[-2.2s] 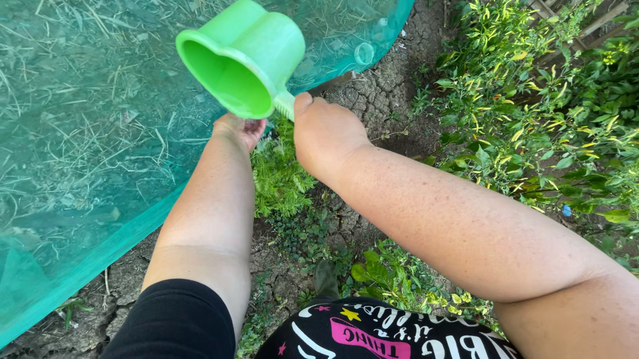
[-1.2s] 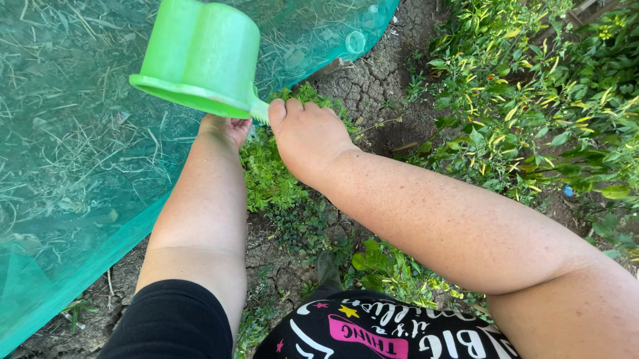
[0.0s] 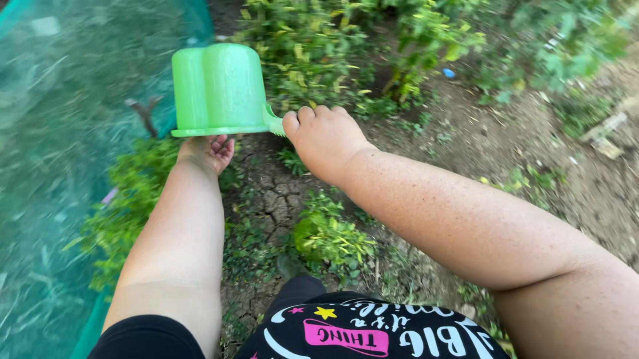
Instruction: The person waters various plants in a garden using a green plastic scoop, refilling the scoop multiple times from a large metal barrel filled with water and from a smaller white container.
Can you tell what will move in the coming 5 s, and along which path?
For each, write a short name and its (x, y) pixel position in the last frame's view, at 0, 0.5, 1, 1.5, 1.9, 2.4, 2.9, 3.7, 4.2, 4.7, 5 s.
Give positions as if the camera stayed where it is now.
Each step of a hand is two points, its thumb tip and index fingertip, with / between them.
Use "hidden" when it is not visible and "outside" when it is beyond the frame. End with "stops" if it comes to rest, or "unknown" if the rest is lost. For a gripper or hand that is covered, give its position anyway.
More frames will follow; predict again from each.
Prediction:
green heart-shaped plastic scoop: (220, 92) (513, 156) outside outside outside outside outside outside outside outside outside
left hand: (209, 124)/(214, 131) (348, 133)/(350, 135) (484, 169)/(483, 171) (598, 219)/(594, 222) outside outside outside outside outside outside outside
right hand: (312, 148)/(300, 126) (569, 235)/(567, 217) outside outside outside outside outside outside outside outside outside

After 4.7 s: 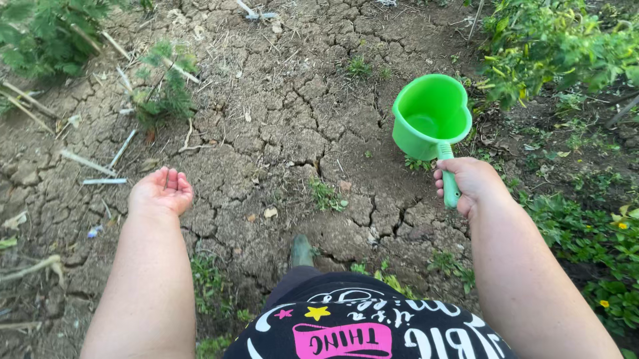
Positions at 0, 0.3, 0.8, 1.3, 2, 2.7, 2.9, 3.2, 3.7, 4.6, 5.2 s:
green heart-shaped plastic scoop: (431, 118) (435, 64) (432, 10) outside outside outside outside outside outside outside outside
left hand: (161, 170)/(167, 170) (173, 99)/(178, 101) (221, 19)/(223, 22) outside outside outside outside outside outside outside outside
right hand: (442, 162)/(440, 166) (436, 111)/(433, 115) (436, 46)/(435, 49) outside outside outside outside outside outside outside outside

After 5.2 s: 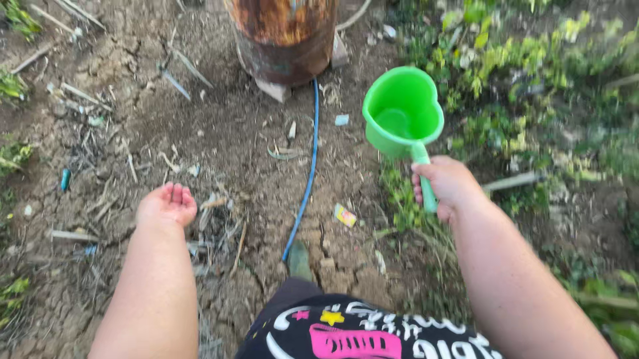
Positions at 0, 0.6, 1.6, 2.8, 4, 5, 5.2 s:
green heart-shaped plastic scoop: (403, 113) outside outside outside (133, 198) outside outside
left hand: (169, 185)/(174, 184) (164, 70)/(169, 73) outside (148, 36)/(152, 38) outside outside outside
right hand: (414, 167)/(416, 171) outside outside outside (205, 145)/(198, 139) outside outside

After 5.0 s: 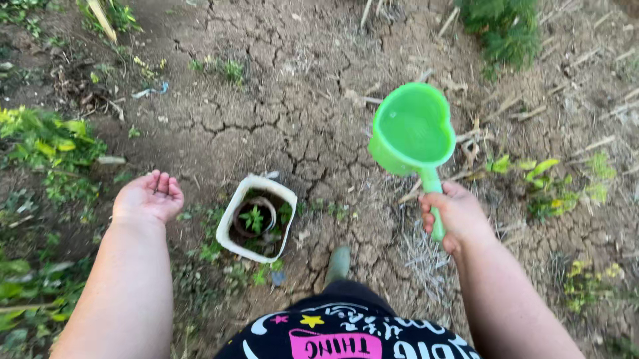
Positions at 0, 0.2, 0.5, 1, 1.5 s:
green heart-shaped plastic scoop: (412, 131) (400, 90) (380, 31) outside outside
left hand: (151, 173)/(157, 170) (172, 143)/(177, 142) (174, 128)/(178, 126) (163, 60)/(167, 58) outside
right hand: (421, 197)/(427, 195) (418, 150)/(422, 149) (402, 84)/(406, 82) outside outside

